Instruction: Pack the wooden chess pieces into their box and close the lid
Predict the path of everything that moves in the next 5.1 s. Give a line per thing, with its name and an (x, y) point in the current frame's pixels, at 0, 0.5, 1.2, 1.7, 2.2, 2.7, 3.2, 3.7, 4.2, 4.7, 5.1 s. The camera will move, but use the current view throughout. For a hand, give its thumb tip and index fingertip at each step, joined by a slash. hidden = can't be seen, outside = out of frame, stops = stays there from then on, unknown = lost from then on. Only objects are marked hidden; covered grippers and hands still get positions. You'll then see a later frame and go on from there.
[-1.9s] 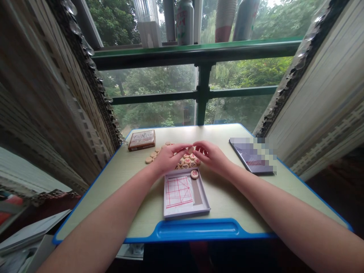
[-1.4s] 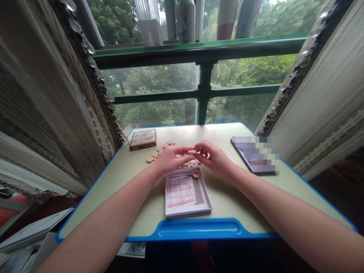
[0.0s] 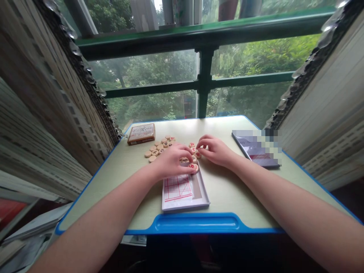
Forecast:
left hand: (196, 170)/(194, 164) (190, 179)/(188, 165) (197, 170)/(197, 166) (196, 168)/(193, 166) (196, 168)/(197, 166) (196, 169)/(198, 166) (197, 173)/(197, 165) (176, 147)/(182, 145) (180, 147)/(185, 142) (182, 143)/(183, 145) (183, 144)/(185, 148)
right hand: (200, 149)/(197, 151) (199, 150)/(197, 152) (198, 152)/(197, 154) (199, 152)/(197, 154) (198, 152)/(196, 155) (198, 152)/(197, 155) (198, 151)/(196, 151) (192, 150)/(187, 148) (193, 149)/(188, 151) (196, 148)/(190, 150) (196, 146)/(190, 141)

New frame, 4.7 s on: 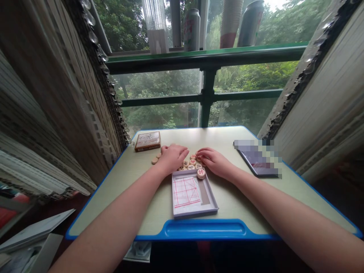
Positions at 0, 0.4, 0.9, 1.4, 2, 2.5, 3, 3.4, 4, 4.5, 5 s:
round wooden chess piece, red character: hidden hidden hidden hidden (184, 147) (207, 182) (198, 181) (199, 186) (202, 184) stops
left hand: (188, 151)/(189, 153) (189, 152)/(190, 156) (194, 159)/(193, 156) (191, 158)/(188, 157) (188, 151)/(187, 145) (209, 186)/(208, 183) (199, 183)/(190, 178) (200, 188)/(191, 187) (202, 185)/(192, 186) (203, 184)/(192, 184) (204, 183)/(194, 184)
right hand: (201, 155)/(195, 157) (201, 154)/(195, 149) (204, 151)/(203, 143) (205, 148)/(202, 145) (204, 148)/(201, 147) (207, 146)/(202, 148) (207, 146)/(202, 149) (206, 147)/(202, 150) (205, 148)/(201, 150) (203, 151)/(200, 153) (203, 152)/(200, 154)

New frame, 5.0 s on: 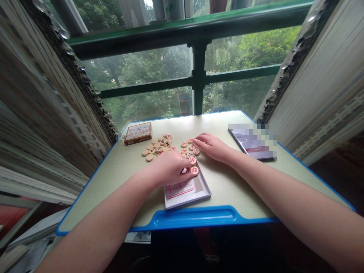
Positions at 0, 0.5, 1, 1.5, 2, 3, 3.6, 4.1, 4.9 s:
left hand: (194, 172)/(184, 173) (196, 172)/(186, 172) (195, 174)/(185, 173) (180, 155)/(175, 155) (184, 157)/(183, 161) (183, 146)/(183, 150) (180, 142)/(178, 148) (174, 144)/(176, 146) (169, 146)/(177, 146)
right hand: (194, 140)/(192, 143) (194, 138)/(193, 144) (194, 139)/(193, 146) (198, 143)/(189, 137) (194, 142)/(189, 141) (201, 146)/(195, 144) (199, 147)/(194, 146) stops

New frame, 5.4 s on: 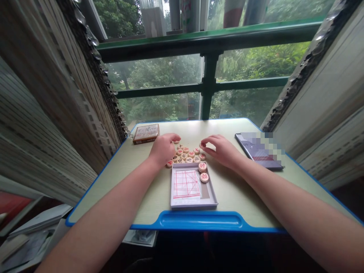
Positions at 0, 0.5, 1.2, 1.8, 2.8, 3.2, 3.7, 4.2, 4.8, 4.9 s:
round wooden chess piece, red character: (202, 148) (202, 148) (202, 152) (199, 154) (197, 170) (197, 170) (197, 174) stops
left hand: (169, 144)/(180, 141) (184, 154)/(186, 159) (192, 163)/(193, 166) (188, 162)/(187, 163) (187, 161)/(186, 163) (187, 161)/(185, 163) (186, 161)/(186, 163) (187, 162)/(188, 164) (178, 140)/(183, 137) (176, 136)/(179, 131)
right hand: (202, 147)/(201, 146) (201, 149)/(202, 148) (202, 153)/(200, 150) (200, 155)/(199, 152) (201, 174)/(199, 174) (200, 175)/(198, 174) (201, 175)/(199, 173) (202, 153)/(203, 156) (200, 150)/(199, 149) (200, 150)/(198, 149)

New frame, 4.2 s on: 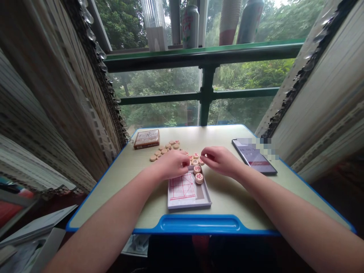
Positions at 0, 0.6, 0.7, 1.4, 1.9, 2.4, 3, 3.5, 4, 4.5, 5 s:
open white box tray with paper board: (188, 188) (188, 188) (188, 188) (188, 188) (188, 188) (188, 188) (188, 188) (192, 183) (191, 178) stops
round wooden chess piece, red character: hidden hidden hidden hidden hidden hidden (204, 154) (206, 153) (202, 176) (196, 180) (194, 182)
left hand: (187, 166)/(187, 168) (178, 145)/(182, 142) (176, 141)/(179, 136) (188, 148)/(190, 143) (186, 149)/(188, 145) (190, 156)/(193, 155) (188, 162)/(189, 164) (188, 161)/(185, 163) stops
right hand: (202, 157)/(202, 160) (200, 155)/(198, 153) (200, 154)/(198, 153) (199, 155)/(198, 156) (202, 154)/(200, 155) (201, 154)/(198, 151) (207, 152)/(204, 153) (207, 153)/(202, 151) (204, 178)/(200, 174) (196, 179)/(195, 180) (196, 181)/(192, 182)

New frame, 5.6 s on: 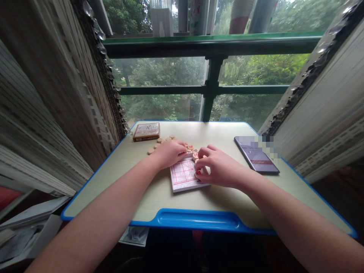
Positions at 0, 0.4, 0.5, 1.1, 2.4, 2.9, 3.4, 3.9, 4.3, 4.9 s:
open white box tray with paper board: (189, 173) (190, 172) (190, 173) (189, 173) (196, 179) stops
round wooden chess piece, red character: (198, 174) (199, 172) (200, 172) (201, 170) (208, 181) stops
left hand: (188, 152)/(184, 157) (187, 153)/(183, 158) (187, 153)/(183, 157) (187, 153)/(183, 158) (184, 142)/(181, 146) (183, 138)/(187, 137) (181, 142)/(186, 144) (180, 138)/(184, 138) (169, 131)/(172, 130) (165, 153)/(176, 144)
right hand: (197, 175)/(197, 174) (198, 174)/(199, 177) (200, 174)/(199, 176) (202, 171)/(202, 175) (202, 152)/(197, 149) (203, 150)/(197, 150) (202, 151)/(200, 150) (204, 150)/(205, 150) (207, 152)/(202, 152) (203, 154)/(199, 154)

